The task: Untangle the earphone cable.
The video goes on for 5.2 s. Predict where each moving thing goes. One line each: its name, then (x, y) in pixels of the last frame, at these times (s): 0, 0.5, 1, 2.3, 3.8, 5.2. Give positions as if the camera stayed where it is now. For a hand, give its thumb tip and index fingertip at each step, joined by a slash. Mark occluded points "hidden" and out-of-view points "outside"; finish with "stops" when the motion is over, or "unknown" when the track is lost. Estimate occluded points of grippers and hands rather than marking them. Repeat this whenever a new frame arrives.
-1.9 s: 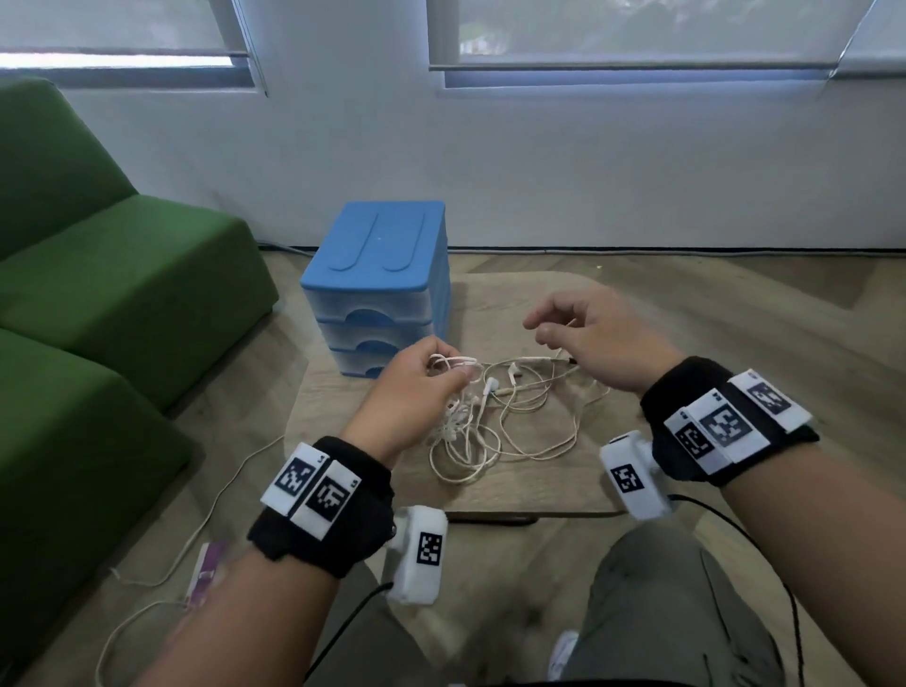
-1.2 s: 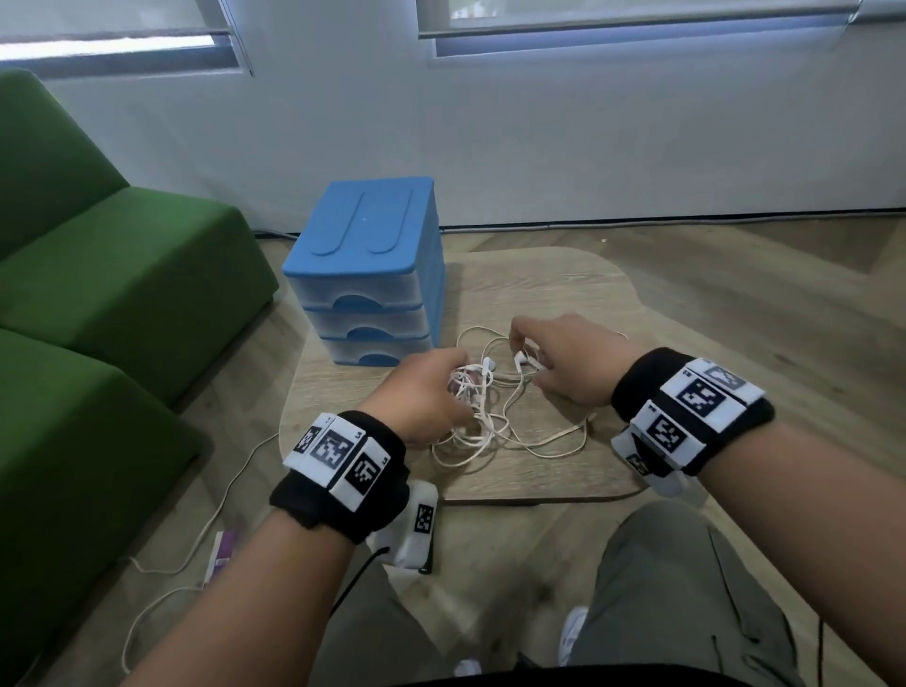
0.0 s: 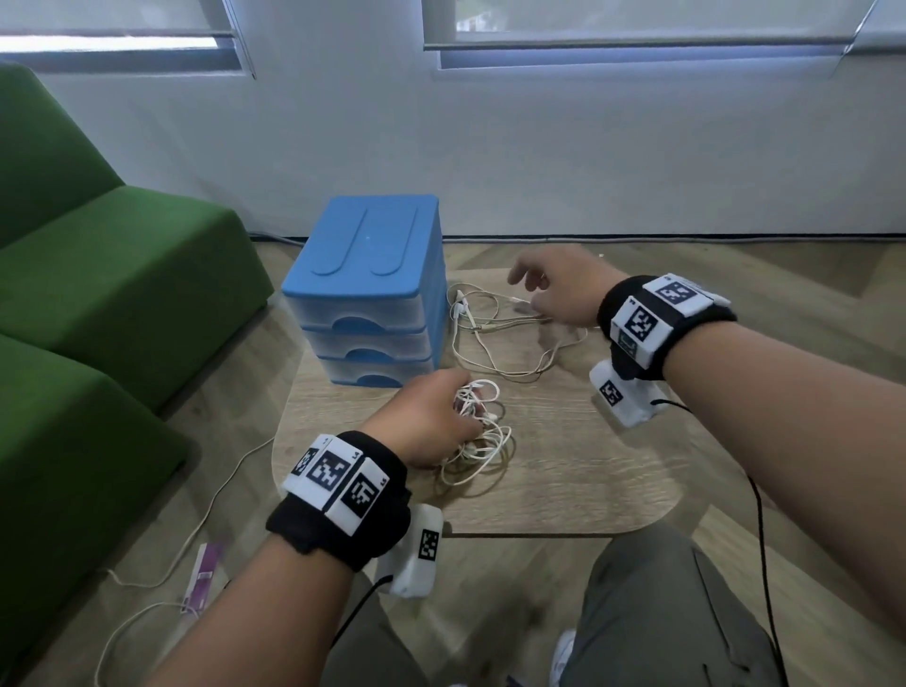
tangled bundle of white earphones: (477, 426) (466, 375) (459, 363) (478, 361) (508, 369) (476, 382)
single off-white earphone cable: (504, 327) (528, 337) stops
left hand: (482, 420)/(477, 389) (472, 357)/(475, 349) (437, 355)/(459, 321) (476, 362)/(476, 326) (469, 352)/(494, 362) (481, 374)/(486, 366)
right hand: (529, 300)/(512, 286) (506, 414)/(475, 373) (496, 371)/(494, 356) (515, 388)/(515, 325) (542, 367)/(545, 350) (484, 375)/(489, 375)

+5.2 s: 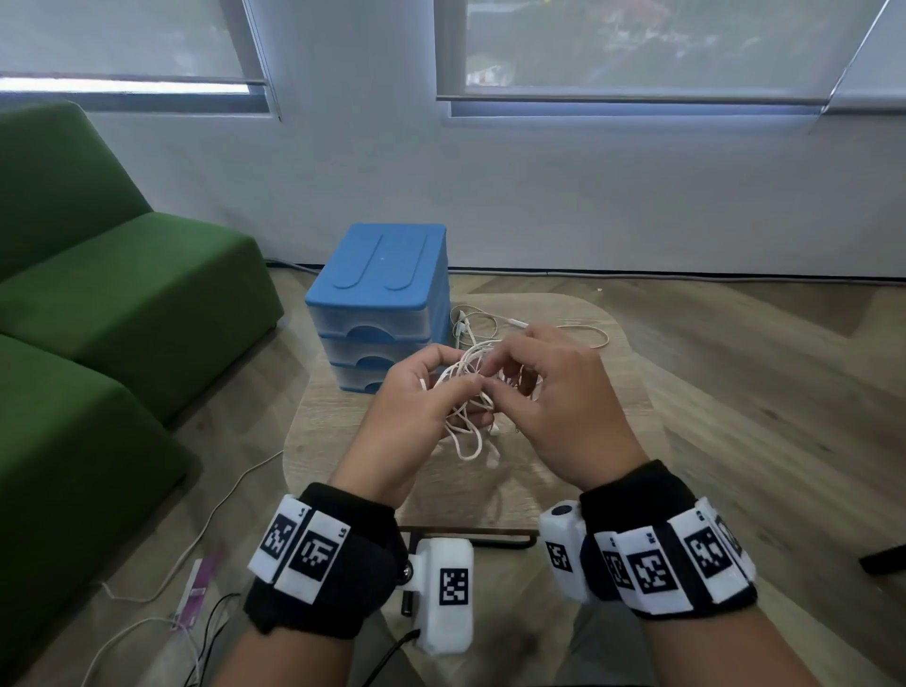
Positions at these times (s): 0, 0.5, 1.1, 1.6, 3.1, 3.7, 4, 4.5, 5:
tangled bundle of white earphones: (473, 385) (481, 398) (482, 409) (477, 413) (483, 398) (478, 389) (477, 380) (479, 396) (479, 395)
left hand: (478, 379)/(482, 373) (466, 371)/(472, 369) (465, 376)/(476, 372) (472, 398)/(475, 380) (481, 386)/(486, 371) (466, 366)/(470, 370) (465, 363)/(467, 357) (463, 386)/(467, 378) (475, 381)/(469, 370)
right hand: (480, 380)/(485, 379) (519, 358)/(527, 364) (525, 391)/(521, 392) (529, 370)/(524, 379) (512, 348)/(518, 357) (506, 351)/(510, 353) (489, 342)/(515, 359) (551, 278)/(520, 331) (527, 300)/(516, 329)

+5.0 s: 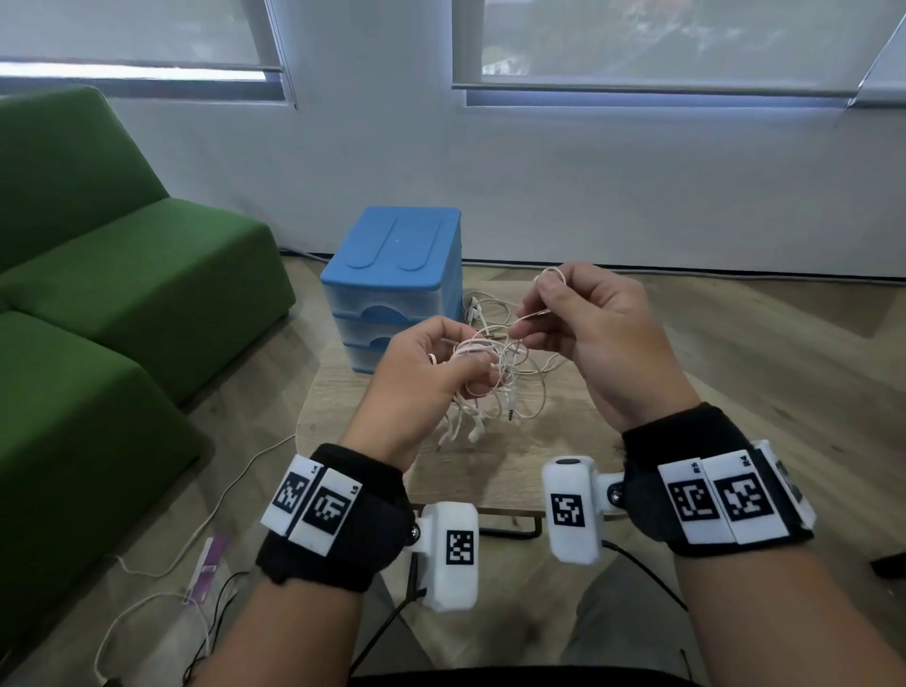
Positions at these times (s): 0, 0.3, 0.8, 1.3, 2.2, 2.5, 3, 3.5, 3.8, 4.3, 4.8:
tangled bundle of white earphones: (491, 374) (490, 370) (493, 389) (466, 387) (474, 395) (487, 405) (503, 392) (489, 386) stops
left hand: (487, 361)/(482, 349) (487, 348)/(486, 338) (483, 357)/(488, 351) (462, 360)/(467, 337) (461, 369)/(492, 338) (492, 369)/(490, 370) (493, 355)/(499, 364) (495, 345)/(495, 354) (488, 339)/(490, 345) (501, 356)/(498, 362) (479, 332)/(481, 342)
right hand: (542, 279)/(530, 308) (544, 295)/(544, 312) (527, 331)/(529, 339) (479, 415)/(489, 406) (502, 380)/(510, 381) (529, 357)/(535, 361) (556, 329)/(558, 326) (531, 350)/(520, 354) (516, 371)/(518, 367) (502, 363)/(500, 353) (512, 372)/(514, 374)

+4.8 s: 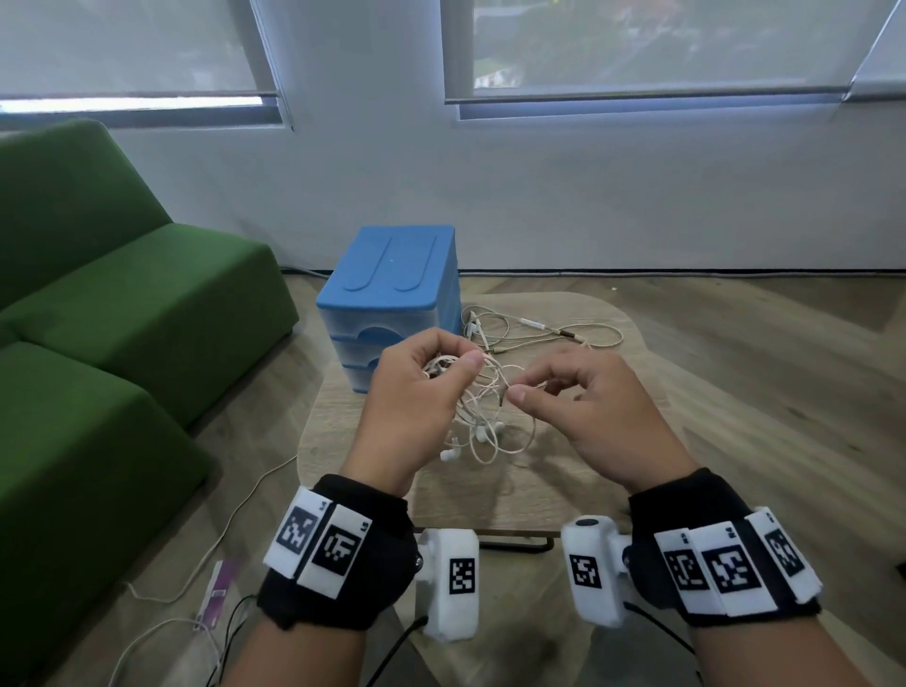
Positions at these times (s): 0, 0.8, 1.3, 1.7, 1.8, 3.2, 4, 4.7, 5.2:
tangled bundle of white earphones: (483, 402) (496, 411) (491, 409) (498, 411) (497, 409) (496, 426) (501, 427) (491, 425) (492, 414)
left hand: (476, 351)/(478, 361) (496, 374)/(496, 381) (491, 365)/(490, 374) (499, 372)/(498, 379) (491, 371)/(491, 379) (484, 388)/(484, 401) (480, 375)/(489, 391) (496, 383)/(493, 394) (488, 367)/(485, 384)
right hand: (511, 389)/(513, 392) (517, 366)/(519, 371) (523, 378)/(535, 384) (528, 373)/(530, 378) (525, 367)/(531, 372) (549, 375)/(562, 403) (527, 406)/(536, 402) (514, 418)/(533, 410) (519, 400)/(527, 388)

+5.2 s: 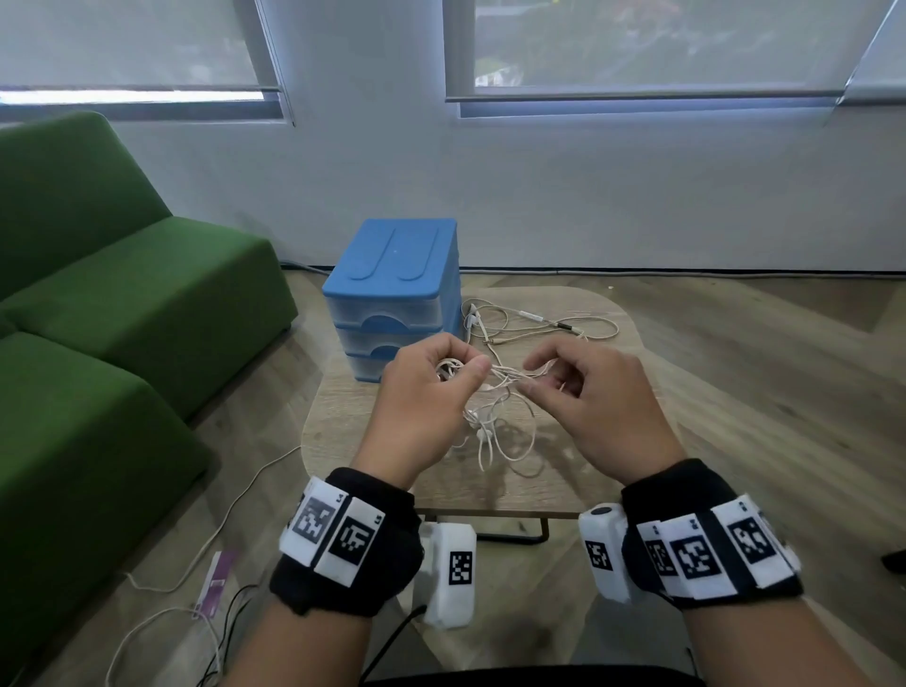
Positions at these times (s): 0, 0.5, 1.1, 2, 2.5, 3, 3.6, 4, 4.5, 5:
tangled bundle of white earphones: (493, 398) (496, 389) (512, 411) (508, 410) (492, 412) (484, 395) (479, 393) (477, 384) (475, 381) (486, 387)
left hand: (489, 353)/(486, 369) (492, 355)/(487, 370) (523, 383)/(514, 396) (518, 373)/(521, 381) (487, 379)/(513, 390) (476, 359)/(490, 362) (473, 373)/(473, 330) (471, 362)/(474, 332) (486, 366)/(478, 334) (474, 363)/(483, 355)
right hand: (518, 385)/(526, 373) (537, 341)/(521, 340) (535, 369)/(535, 342) (528, 351)/(536, 367) (535, 372)/(531, 375) (543, 363)/(536, 352) (509, 356)/(514, 365) (520, 354)/(518, 361) (494, 380)/(505, 390) (594, 280)/(589, 296)

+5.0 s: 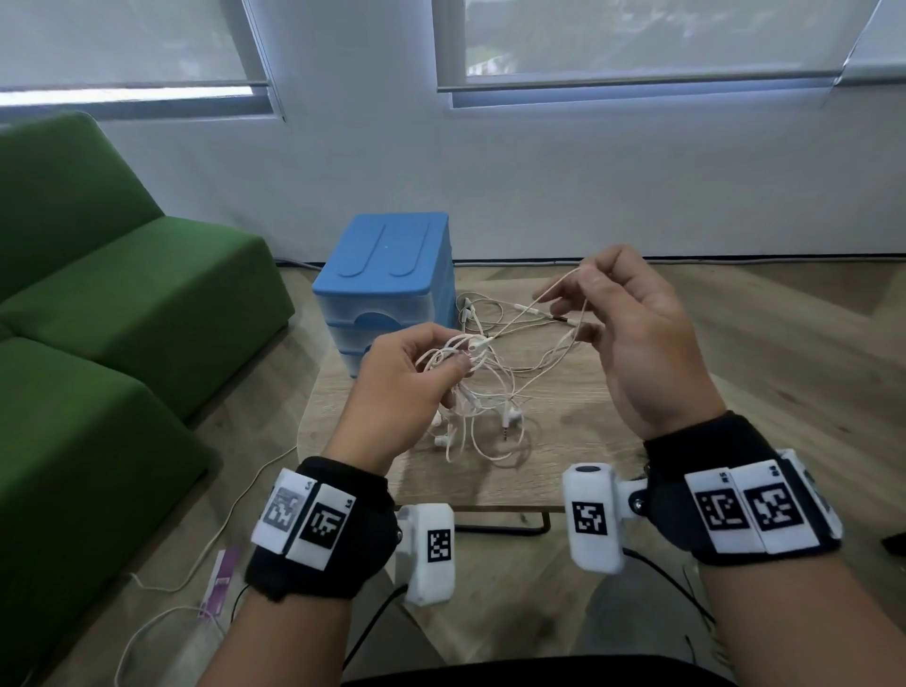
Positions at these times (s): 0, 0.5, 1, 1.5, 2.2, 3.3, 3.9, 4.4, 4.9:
tangled bundle of white earphones: (478, 382) (477, 381) (463, 377) (463, 375) (469, 372) (478, 375) (469, 367) (470, 365) (448, 359)
left hand: (467, 359)/(476, 350) (456, 349)/(476, 348) (433, 341)/(448, 363) (442, 339)/(450, 358) (484, 365)/(485, 319) (484, 362)/(469, 378) (477, 348)/(466, 372) (480, 342)/(468, 364) (458, 334)/(437, 285)
right hand: (584, 272)/(580, 288) (606, 270)/(589, 291) (641, 252)/(642, 268) (526, 348)/(530, 364) (484, 348)/(494, 366) (613, 259)/(621, 248) (570, 330)/(567, 343) (492, 331)/(487, 314) (517, 348)/(505, 330)

